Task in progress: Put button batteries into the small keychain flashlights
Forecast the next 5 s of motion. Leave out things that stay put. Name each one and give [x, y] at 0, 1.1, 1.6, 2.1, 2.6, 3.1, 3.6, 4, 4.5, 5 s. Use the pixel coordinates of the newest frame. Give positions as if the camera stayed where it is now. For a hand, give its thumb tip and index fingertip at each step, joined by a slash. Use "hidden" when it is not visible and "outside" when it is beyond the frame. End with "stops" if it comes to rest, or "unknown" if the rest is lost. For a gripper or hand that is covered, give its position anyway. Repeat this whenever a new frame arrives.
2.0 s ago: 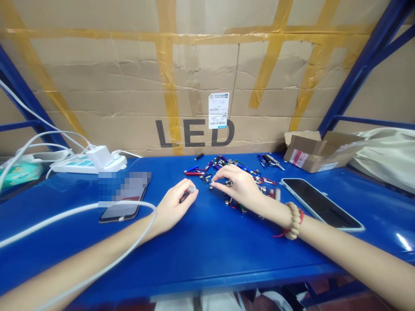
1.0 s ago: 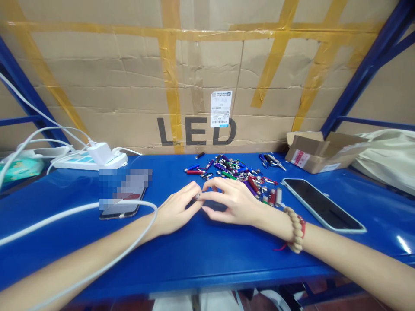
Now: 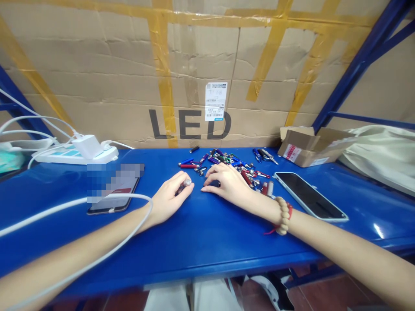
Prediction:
silver keychain flashlight: [186, 182] [186, 184] [187, 184] [188, 185] [190, 190] stops
button battery: hidden hidden [205, 187] [201, 186] [193, 189] hidden hidden hidden hidden hidden
left hand: [194, 183]/[189, 190] [194, 183]/[190, 191] [194, 184]/[190, 192] [195, 185]/[190, 193] [196, 193]/[191, 198] stops
right hand: [201, 190]/[205, 187] [202, 190]/[206, 184] [205, 187]/[208, 185] [202, 185]/[206, 182] [199, 192]/[197, 189] [199, 197]/[194, 190] [217, 174]/[217, 175] [219, 179]/[219, 180] [217, 179]/[219, 181] [212, 173]/[210, 173]

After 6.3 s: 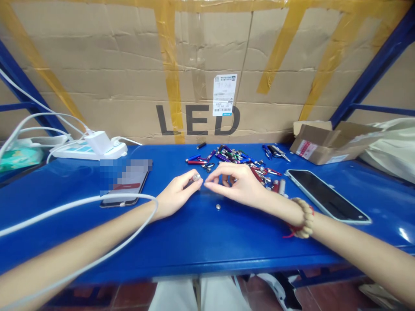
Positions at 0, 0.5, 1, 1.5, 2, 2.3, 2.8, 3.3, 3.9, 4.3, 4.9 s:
silver keychain flashlight: [195, 178] [195, 179] [196, 181] [198, 187] [198, 186] [199, 186] [198, 186] [195, 180] stops
button battery: [218, 206] [213, 203] [208, 186] [203, 184] [204, 183] [204, 184] hidden hidden hidden hidden hidden
left hand: [204, 179]/[199, 189] [204, 180]/[199, 189] [205, 181]/[197, 195] [208, 189]/[198, 199] [208, 188]/[199, 197] [208, 189]/[199, 198] [208, 189]/[198, 198] [203, 179]/[198, 190] [206, 183]/[203, 191] stops
right hand: [209, 190]/[207, 185] [213, 206]/[213, 202] [210, 187]/[211, 184] [211, 187]/[207, 182] [210, 187]/[208, 183] [211, 187]/[208, 184] [211, 190]/[206, 185] [212, 184]/[205, 169] [221, 178]/[213, 174] stops

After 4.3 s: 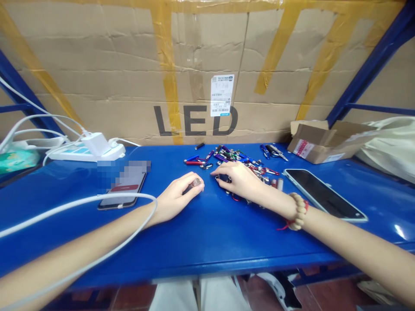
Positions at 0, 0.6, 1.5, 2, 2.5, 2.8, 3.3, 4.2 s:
silver keychain flashlight: [195, 182] [195, 183] [195, 183] [195, 183] [195, 184] [194, 183] [193, 178] [202, 189]
left hand: [205, 183]/[202, 192] [205, 184]/[201, 193] [205, 183]/[201, 193] [205, 183]/[201, 193] [205, 183]/[201, 194] [202, 182]/[199, 191] [197, 180]/[197, 182] [202, 193]/[207, 193]
right hand: [219, 179]/[211, 176] [220, 176]/[213, 175] [217, 177]/[213, 174] [219, 177]/[217, 177] [216, 173]/[213, 170] [212, 178]/[215, 174] [212, 177]/[209, 177] [212, 188]/[218, 190]

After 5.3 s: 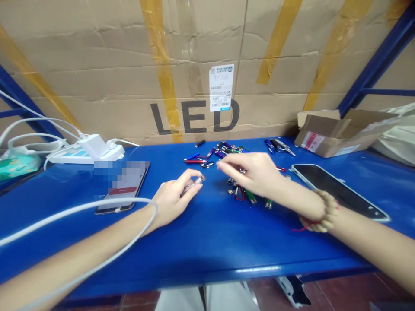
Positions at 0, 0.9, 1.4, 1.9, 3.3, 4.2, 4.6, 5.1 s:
silver keychain flashlight: [193, 183] [186, 182] [187, 183] [184, 180] [180, 177] [187, 181] stops
silver flashlight end cap with ring: [200, 180] [197, 174] [198, 174] [196, 173] [192, 171] [198, 179] stops
blue carabiner clip: hidden hidden hidden hidden [257, 148] [205, 180] [205, 179] [201, 180]
left hand: [200, 183]/[199, 180] [197, 179]/[191, 186] [198, 179]/[192, 186] [196, 178]/[191, 183] [192, 175]/[189, 177] [201, 181]/[201, 184] [201, 182]/[202, 175] [204, 185]/[201, 184]
right hand: [220, 165]/[223, 171] [260, 141]/[249, 137] [273, 149]/[264, 150] [266, 160]/[256, 155] [263, 144]/[257, 143] [206, 179]/[203, 176] [205, 178]/[206, 178] [205, 182]/[205, 182]

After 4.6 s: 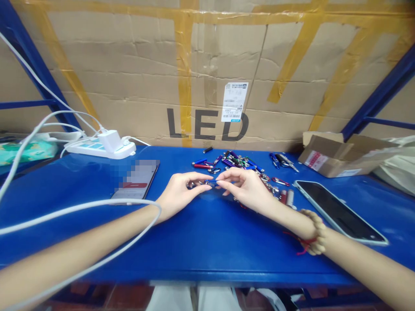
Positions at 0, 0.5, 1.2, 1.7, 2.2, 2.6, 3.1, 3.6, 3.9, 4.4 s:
silver keychain flashlight: [198, 183] [199, 186] [198, 186] [202, 189] [200, 186] [197, 183] [208, 188] [210, 183] [210, 186] [211, 190]
left hand: [212, 186]/[212, 180] [214, 189]/[210, 188] [207, 187]/[211, 185] [209, 189]/[215, 187] [210, 188]/[213, 184] [211, 185]/[210, 179] [211, 181]/[213, 182] [211, 178]/[211, 178] [213, 183]/[213, 175] [214, 185]/[214, 182]
right hand: [216, 183]/[216, 182] [215, 187]/[214, 187] [212, 191]/[208, 187] [209, 203]/[207, 200] [212, 192]/[206, 190] [215, 189]/[205, 183] [218, 188]/[211, 185] [220, 186]/[210, 182] stops

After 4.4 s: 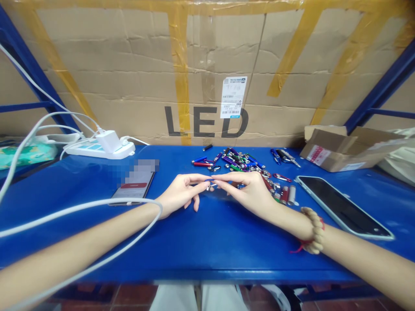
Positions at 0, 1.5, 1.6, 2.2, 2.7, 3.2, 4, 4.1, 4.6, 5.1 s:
blue carabiner clip: [212, 181] [212, 186] [212, 186] [213, 182] [212, 182] [212, 183] [211, 182] [210, 182] [256, 151] hidden
left hand: [213, 183]/[214, 180] [210, 186]/[209, 200] [211, 186]/[210, 200] [212, 183]/[214, 191] [211, 183]/[211, 196] [214, 187]/[215, 195] [219, 191]/[216, 187] [219, 195]/[217, 192] [215, 184]/[213, 180] [215, 184]/[213, 180]
right hand: [218, 183]/[210, 179] [213, 193]/[216, 192] [213, 193]/[216, 193] [214, 190]/[216, 190] [213, 190]/[212, 182] [214, 189]/[218, 190] [217, 188]/[213, 182] [217, 189]/[213, 182] [254, 154]/[259, 161] [268, 165]/[273, 164]

